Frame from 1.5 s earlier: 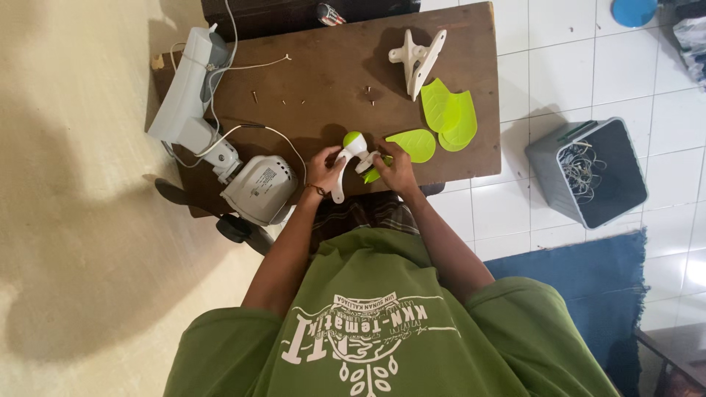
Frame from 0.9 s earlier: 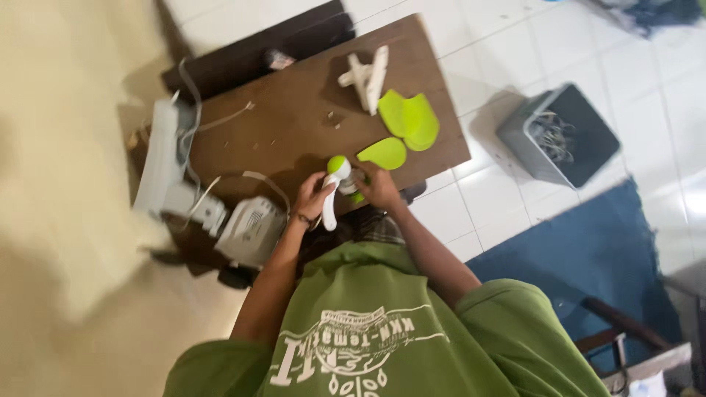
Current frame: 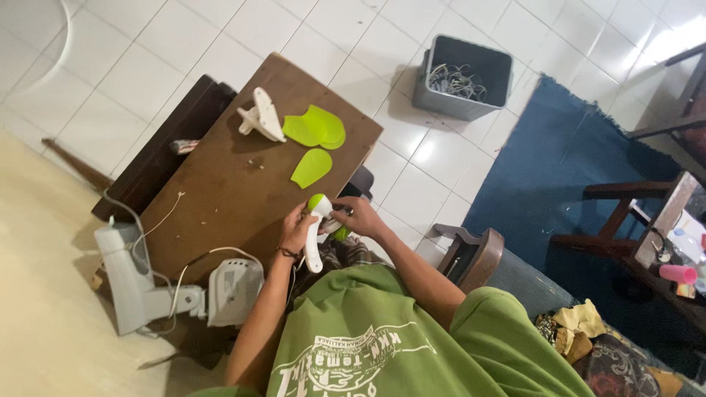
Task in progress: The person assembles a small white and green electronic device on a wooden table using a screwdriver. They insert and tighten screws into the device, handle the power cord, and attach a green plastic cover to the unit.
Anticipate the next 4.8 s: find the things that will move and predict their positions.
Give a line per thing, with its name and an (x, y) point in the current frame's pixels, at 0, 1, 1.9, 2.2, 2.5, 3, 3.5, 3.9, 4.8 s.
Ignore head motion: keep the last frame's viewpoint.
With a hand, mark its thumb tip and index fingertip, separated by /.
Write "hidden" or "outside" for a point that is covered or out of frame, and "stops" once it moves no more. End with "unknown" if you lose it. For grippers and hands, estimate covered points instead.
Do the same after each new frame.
white and green mini fan body: (323, 217) (335, 230) (334, 233) (336, 234) (337, 236) (326, 238) stops
left hand: (315, 218)/(314, 202) (315, 230)/(320, 217) (323, 248)/(322, 227) (322, 246)/(324, 229) (321, 247)/(325, 231) (313, 255)/(315, 235) (312, 251)/(306, 234) (313, 253)/(307, 236) (319, 258)/(313, 240)
right hand: (333, 214)/(332, 203) (350, 252)/(370, 220) (352, 256)/(370, 220) (352, 261)/(372, 225) (350, 261)/(375, 227) (340, 264)/(363, 227) (338, 266)/(362, 229) (345, 265)/(367, 230) (322, 262)/(318, 255)

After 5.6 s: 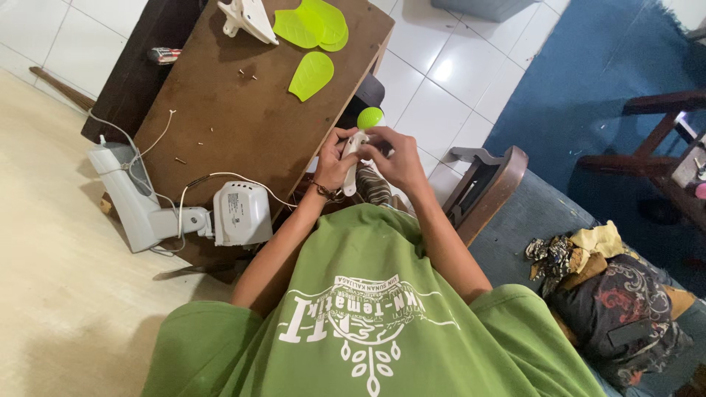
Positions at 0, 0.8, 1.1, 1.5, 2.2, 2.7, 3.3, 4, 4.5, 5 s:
white and green mini fan body: (364, 135) (371, 137) (371, 137) (373, 131) (313, 118) (271, 132) (253, 142) (304, 109) (306, 117) (297, 122)
screwdriver with black-capped handle: (165, 55) (165, 55) (165, 55) (165, 55) (165, 55) (165, 55) (148, 21) (295, 87) (309, 95) (263, 100)
left hand: (360, 154)/(354, 132) (355, 147)/(349, 128) (352, 139)/(350, 129) (354, 132)/(353, 127) (296, 129)/(292, 125) (255, 145)/(257, 145) (241, 154)/(241, 152) (291, 107)/(290, 106) (288, 117)/(282, 110) (284, 138)/(275, 127)
right hand: (365, 146)/(368, 132) (401, 129)/(385, 127) (389, 137)/(382, 131) (392, 131)/(384, 126) (345, 76)/(332, 78) (197, 51)/(187, 34) (161, 35)/(165, 19) (308, 96)/(315, 75) (316, 102)/(321, 82) (269, 107)/(270, 85)

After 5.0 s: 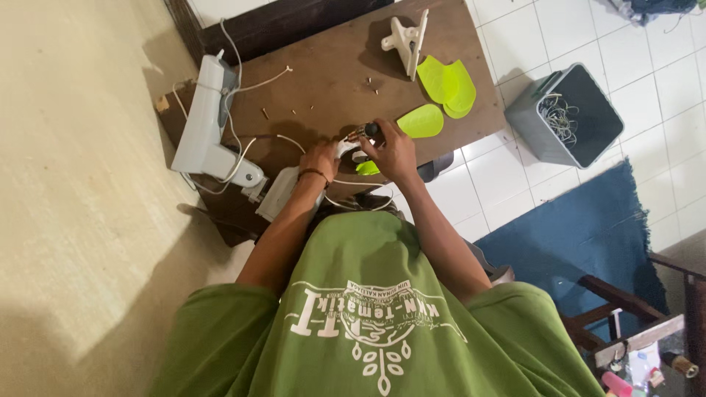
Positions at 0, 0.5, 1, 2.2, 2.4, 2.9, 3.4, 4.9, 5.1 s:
screwdriver with black-capped handle: (365, 132) (356, 125) (345, 125) (338, 125) (336, 120) (337, 119) (347, 112) (339, 121) (337, 115)
left hand: (337, 160)/(335, 145) (335, 157)/(335, 144) (336, 157)/(334, 142) (336, 157)/(333, 145) (336, 156)/(334, 144) (337, 156)/(334, 144) (336, 155)/(334, 146) (344, 144)/(327, 113) (340, 126)/(334, 104)
right hand: (362, 139)/(374, 122) (350, 134)/(363, 119) (342, 135)/(352, 119) (340, 137)/(338, 115) (336, 134)/(332, 109) (343, 129)/(331, 105) (353, 117)/(343, 99) (331, 129)/(338, 111) (330, 128)/(339, 109)

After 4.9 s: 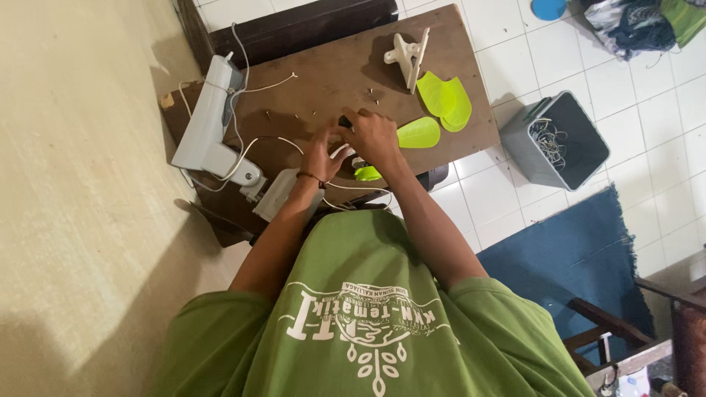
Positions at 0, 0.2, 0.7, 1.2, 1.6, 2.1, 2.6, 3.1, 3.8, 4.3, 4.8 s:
white and green mini fan body: (357, 161) (360, 163) (363, 154) (364, 156) (369, 159) (369, 159) (369, 159) (388, 150) (412, 150) stops
screwdriver with black-capped handle: (345, 124) (343, 119) (349, 119) (348, 121) (343, 122) (347, 127) (358, 130) (383, 126) (418, 114) (419, 111) (425, 108)
left hand: (348, 148)/(333, 117) (345, 131)/(341, 108) (357, 130)/(348, 103) (354, 125)/(346, 105) (338, 122)/(347, 99) (340, 130)/(352, 110) (350, 136)/(362, 116) (378, 129)/(393, 108) (412, 117)/(430, 97) (417, 116)/(425, 97) (424, 111)/(431, 95)
right hand: (337, 131)/(344, 114) (336, 130)/(346, 113) (354, 134)/(355, 105) (350, 134)/(352, 112) (348, 133)/(348, 107) (345, 137)/(347, 115) (371, 139)/(372, 112) (393, 135)/(389, 127) (415, 121)/(419, 97) (417, 128)/(427, 95) (421, 123)/(439, 75)

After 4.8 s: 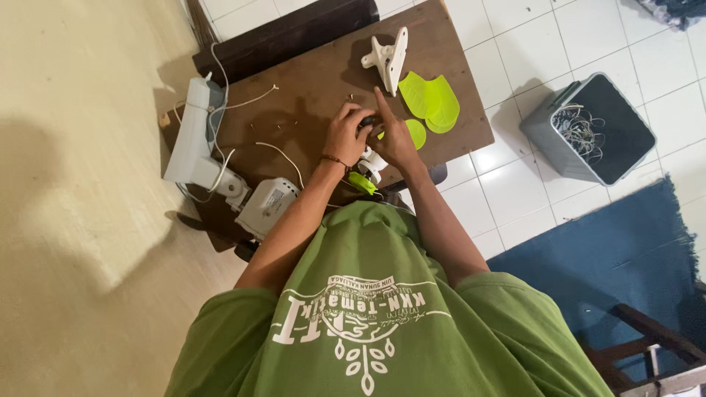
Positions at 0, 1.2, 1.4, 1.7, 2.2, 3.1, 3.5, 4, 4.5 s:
left hand: (369, 128)/(371, 111) (363, 123)/(368, 99) (364, 121)/(363, 97) (368, 126)/(361, 95) (366, 127)/(364, 101) (366, 129)/(357, 92) (357, 133)/(359, 103) (355, 129)/(356, 92) (357, 139)/(350, 97)
right hand: (369, 139)/(378, 90) (369, 132)/(367, 97) (367, 135)/(365, 101) (365, 134)/(365, 97) (371, 133)/(365, 103) (367, 127)/(361, 108) (362, 127)/(360, 112) (355, 127)/(358, 108) (355, 130)/(361, 113)

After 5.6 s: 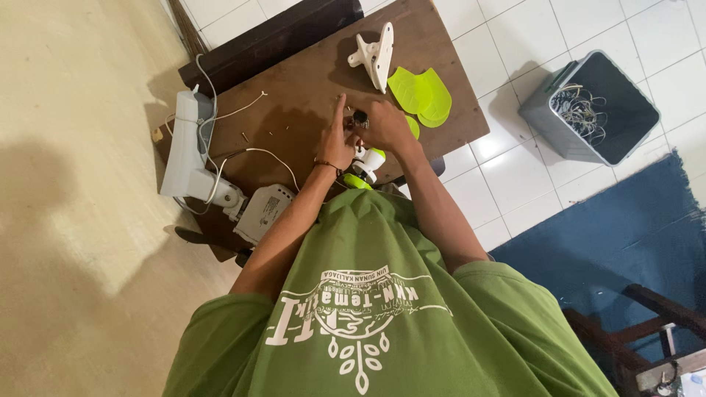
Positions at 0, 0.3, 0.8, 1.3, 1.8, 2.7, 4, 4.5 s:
left hand: (356, 139)/(340, 94) (355, 138)/(347, 96) (354, 123)/(350, 112) (358, 128)/(353, 113) (354, 132)/(353, 112) (356, 124)/(351, 107) (360, 126)/(358, 106) (357, 121)/(351, 94)

